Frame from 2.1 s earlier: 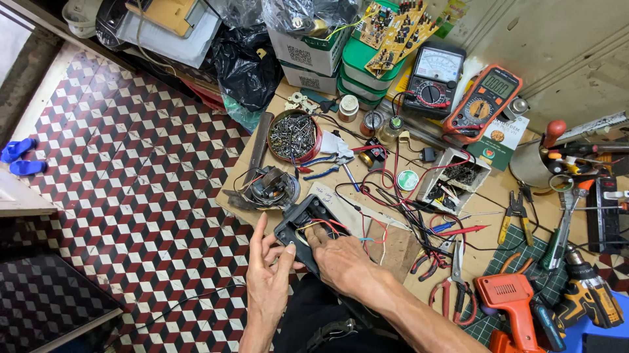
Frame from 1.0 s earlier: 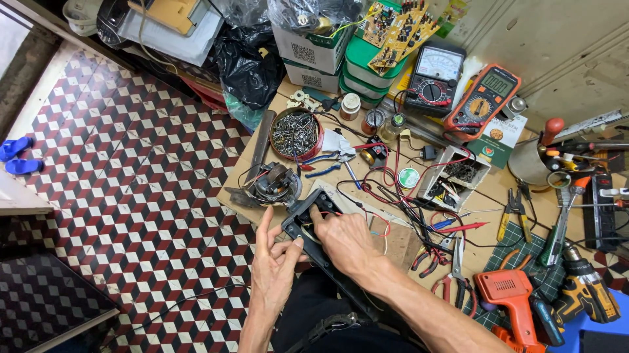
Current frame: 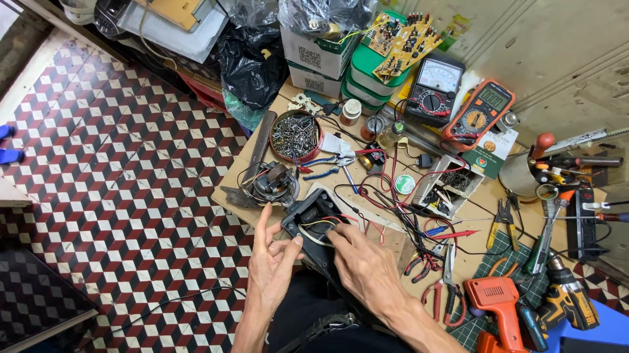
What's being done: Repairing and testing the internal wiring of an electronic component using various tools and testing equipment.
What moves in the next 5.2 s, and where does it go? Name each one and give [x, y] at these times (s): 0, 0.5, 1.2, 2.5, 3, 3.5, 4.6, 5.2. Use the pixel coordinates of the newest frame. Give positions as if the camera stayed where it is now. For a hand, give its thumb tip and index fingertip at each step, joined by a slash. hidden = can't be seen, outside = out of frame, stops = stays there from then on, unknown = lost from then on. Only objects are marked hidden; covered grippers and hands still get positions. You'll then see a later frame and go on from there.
dark grey fan base with wiring: [322, 250] [321, 242] [317, 230] [346, 252] [337, 251] stops
left hand: [298, 239]/[266, 204] [298, 241]/[265, 207] [297, 243]/[268, 206] [278, 251]/[266, 231] [257, 252]/[262, 250] [290, 250]/[285, 260] [354, 313]/[359, 307] [340, 321]/[331, 331]
right hand: [340, 254]/[329, 234] [336, 265]/[326, 240] [322, 264]/[314, 223] [417, 278]/[393, 279] [427, 287]/[419, 296] [412, 309]/[435, 306] [395, 328]/[399, 316] [417, 326]/[395, 327]

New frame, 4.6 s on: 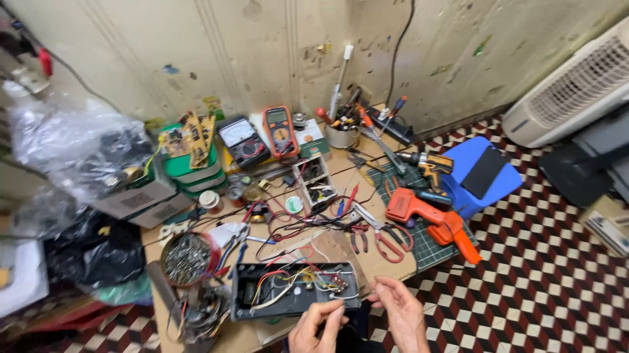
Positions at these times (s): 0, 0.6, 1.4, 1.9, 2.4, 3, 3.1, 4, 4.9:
dark grey fan base with wiring: [293, 288] [293, 288] [254, 293] [248, 296] [241, 254] [280, 253] [281, 251] [279, 262] [279, 262]
bare electric fan motor: [201, 312] [201, 312] [204, 306] [211, 299] [143, 283] [203, 298] [205, 295] [207, 306] [207, 306]
left hand: [341, 309]/[339, 301] [326, 319]/[331, 334] [221, 330]/[156, 330] [217, 318]/[177, 313] [147, 314]/[93, 307] [213, 303]/[175, 307] [217, 304]/[176, 307] [168, 352]/[151, 351] [341, 303]/[323, 287]
right hand: [381, 289]/[377, 280] [383, 270]/[377, 287] [238, 332]/[226, 254] [234, 337]/[216, 268] [211, 277]/[209, 193] [251, 247]/[249, 223] [253, 246]/[250, 222] [359, 249]/[361, 240] [380, 280]/[378, 270]

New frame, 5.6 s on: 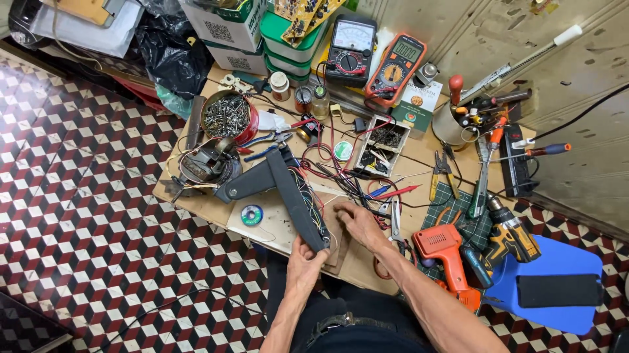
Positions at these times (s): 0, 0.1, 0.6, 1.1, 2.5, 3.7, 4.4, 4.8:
left hand: [327, 252]/[308, 230] [327, 253]/[309, 232] [330, 251]/[313, 233] [305, 241]/[312, 232] [314, 240]/[317, 237] [232, 225]/[259, 238] [282, 200]/[285, 199] [287, 192]/[286, 190]
right hand: [341, 213]/[336, 206] [338, 209]/[330, 209] [340, 249]/[330, 261] [388, 290]/[386, 288] [340, 262]/[341, 257] [341, 215]/[338, 209] [338, 185]/[338, 183] [350, 201]/[349, 199]

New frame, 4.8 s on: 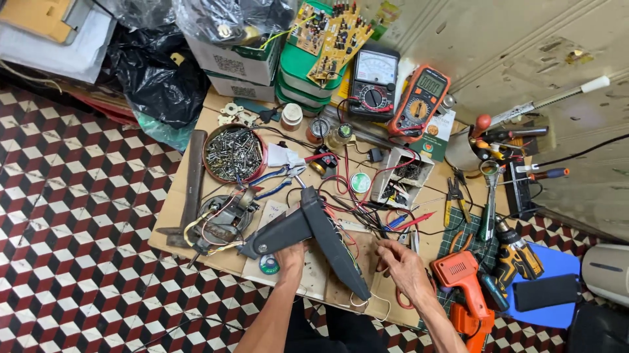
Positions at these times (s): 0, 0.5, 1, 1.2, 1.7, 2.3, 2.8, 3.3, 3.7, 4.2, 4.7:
black power cord with plug: [362, 213] [348, 209] [343, 211] [341, 214] [342, 202] [349, 205] [388, 176] [464, 195] [488, 196] [547, 208] [464, 214]
left hand: [299, 231]/[295, 228] [301, 226]/[297, 223] [297, 231]/[296, 227] [297, 234]/[298, 230] [297, 251]/[300, 249] [368, 179]/[365, 197] [363, 182]/[376, 182] [377, 231]/[379, 232] [389, 230]/[385, 219] [602, 252]/outside [432, 172]/[448, 151]
right hand: [382, 249]/[377, 244] [350, 218]/[350, 209] [347, 209]/[344, 208] [338, 211]/[331, 220] [359, 208]/[353, 199] [384, 232]/[376, 211] [440, 219]/[435, 212] outside outside outside [572, 294]/[564, 304]

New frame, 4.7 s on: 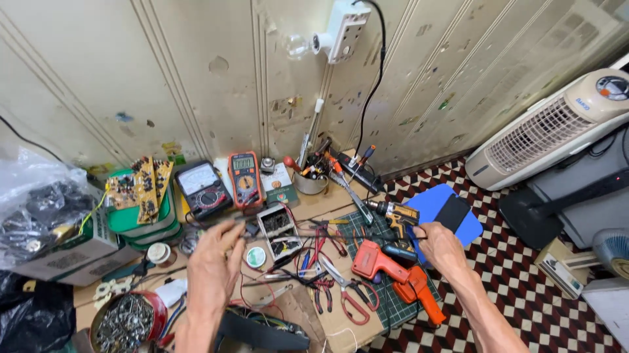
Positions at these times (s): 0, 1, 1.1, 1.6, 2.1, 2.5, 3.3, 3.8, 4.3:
black power cord with plug: [329, 233] [359, 151] [369, 129] [376, 134] [372, 142] [374, 152] [375, 156] [372, 162] [372, 125]
left hand: [241, 242]/[239, 223] [359, 154]/[358, 153] [375, 165]/[354, 155] [354, 233]/[351, 223] [358, 231]/[356, 221] [358, 231]/[358, 220] [355, 229]/[355, 219] [347, 238]/[340, 224] [335, 248]/[314, 227]
right hand: [419, 229]/[426, 238] [367, 156]/[356, 149] [368, 128]/[357, 124] [361, 57]/[354, 72] [347, 59]/[351, 78] [356, 57]/[363, 72] [351, 59]/[356, 76] [357, 56]/[363, 71] [421, 160]/[407, 170]

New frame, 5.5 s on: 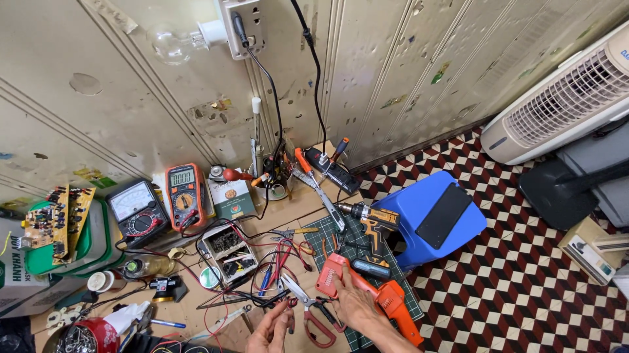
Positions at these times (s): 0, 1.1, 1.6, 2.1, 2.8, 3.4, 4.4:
dark grey fan base with wiring: [162, 347] [162, 347] [162, 347] [162, 347] [162, 347] [162, 347] outside
left hand: [284, 316]/[283, 303] [292, 322]/[291, 309] [291, 321]/[291, 309] [291, 319]/[292, 306] [294, 330]/[300, 335] outside outside
right hand: [336, 306]/[336, 275] [337, 304]/[337, 274] [337, 304]/[338, 274] [339, 303]/[340, 273] [334, 271]/[340, 271] outside outside

